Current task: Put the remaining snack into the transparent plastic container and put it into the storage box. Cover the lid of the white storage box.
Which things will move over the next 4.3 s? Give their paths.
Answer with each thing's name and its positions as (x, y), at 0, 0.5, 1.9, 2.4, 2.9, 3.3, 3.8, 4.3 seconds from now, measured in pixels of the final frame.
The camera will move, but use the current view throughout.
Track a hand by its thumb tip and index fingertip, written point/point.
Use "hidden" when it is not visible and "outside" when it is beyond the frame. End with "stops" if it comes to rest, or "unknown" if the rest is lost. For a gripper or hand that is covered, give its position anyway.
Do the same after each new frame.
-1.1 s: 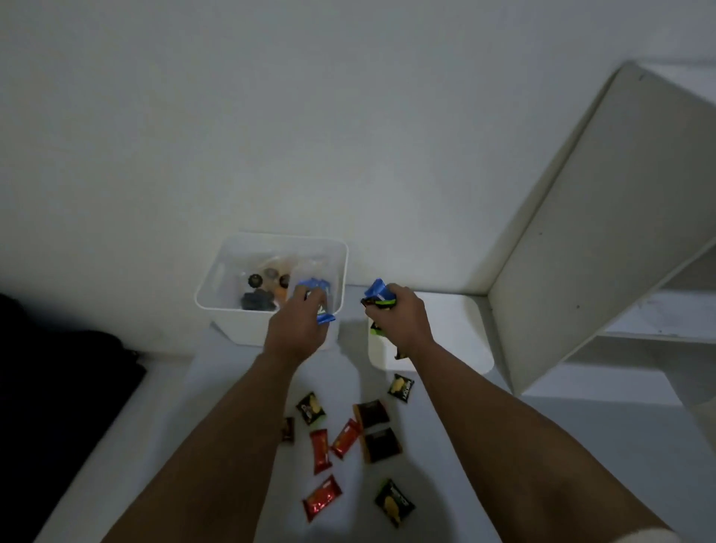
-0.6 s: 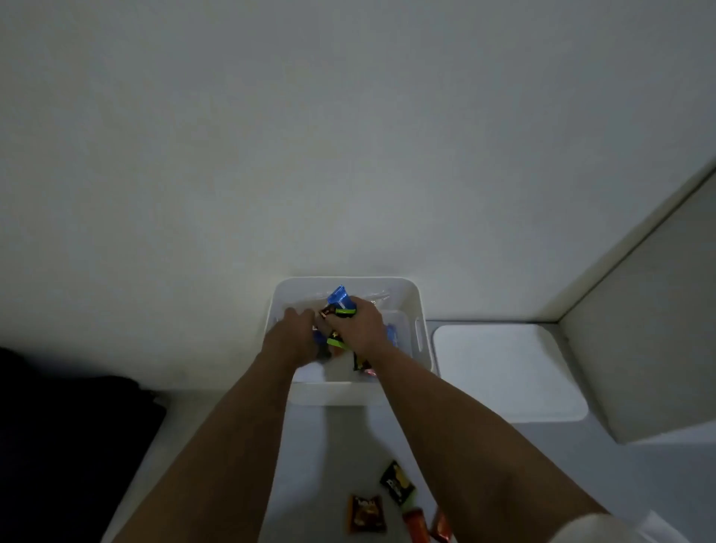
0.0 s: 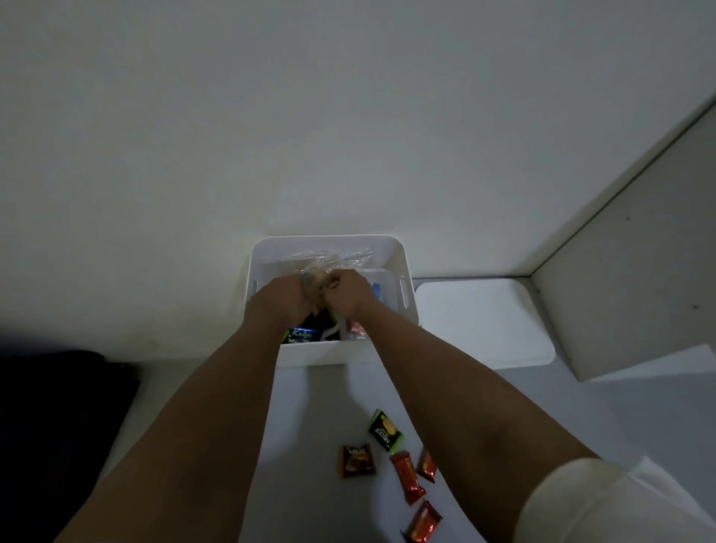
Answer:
bunch of red, green and brown snack packets: (387, 460) (387, 460) (409, 435) (416, 446) (409, 390) (312, 278) (309, 324) (309, 324)
bunch of black and red snack packets: (463, 450) (463, 450) (440, 424) (444, 426) (454, 366) (352, 286) (328, 324) (328, 324)
left hand: (309, 298)/(305, 299) (410, 407)/(384, 356) (429, 442)/(417, 424) (436, 460)/(422, 434) (423, 396)/(417, 391) (317, 290)/(305, 291) (318, 283)/(307, 283) (482, 305)/(466, 296)
right hand: (325, 296)/(322, 294) (481, 364)/(476, 354) (440, 434)/(440, 414) (448, 433)/(448, 415) (466, 379)/(463, 371) (354, 300)/(363, 302) (353, 270)/(347, 281) (519, 302)/(520, 299)

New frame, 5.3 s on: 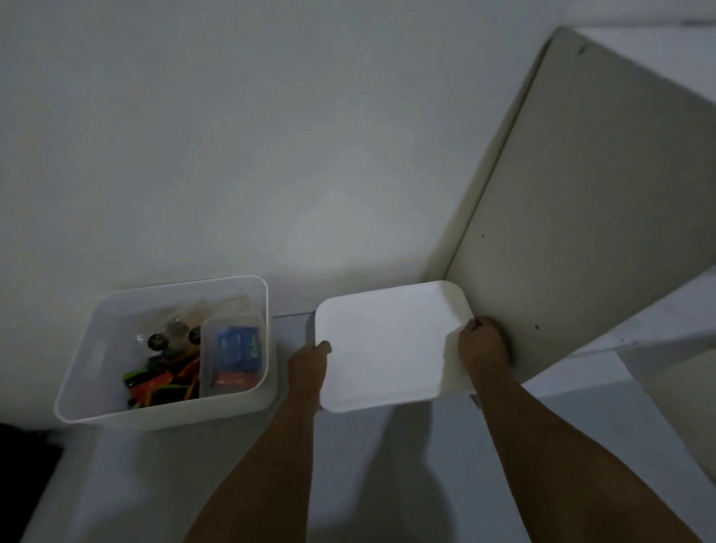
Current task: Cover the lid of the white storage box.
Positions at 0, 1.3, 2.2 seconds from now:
white storage box lid: (394, 345) (160, 345) (174, 342)
left hand: (331, 347)/(332, 356) (65, 364)/(74, 345) (80, 350)/(85, 338)
right hand: (475, 324)/(473, 333) (253, 330)/(263, 315) (270, 340)/(276, 321)

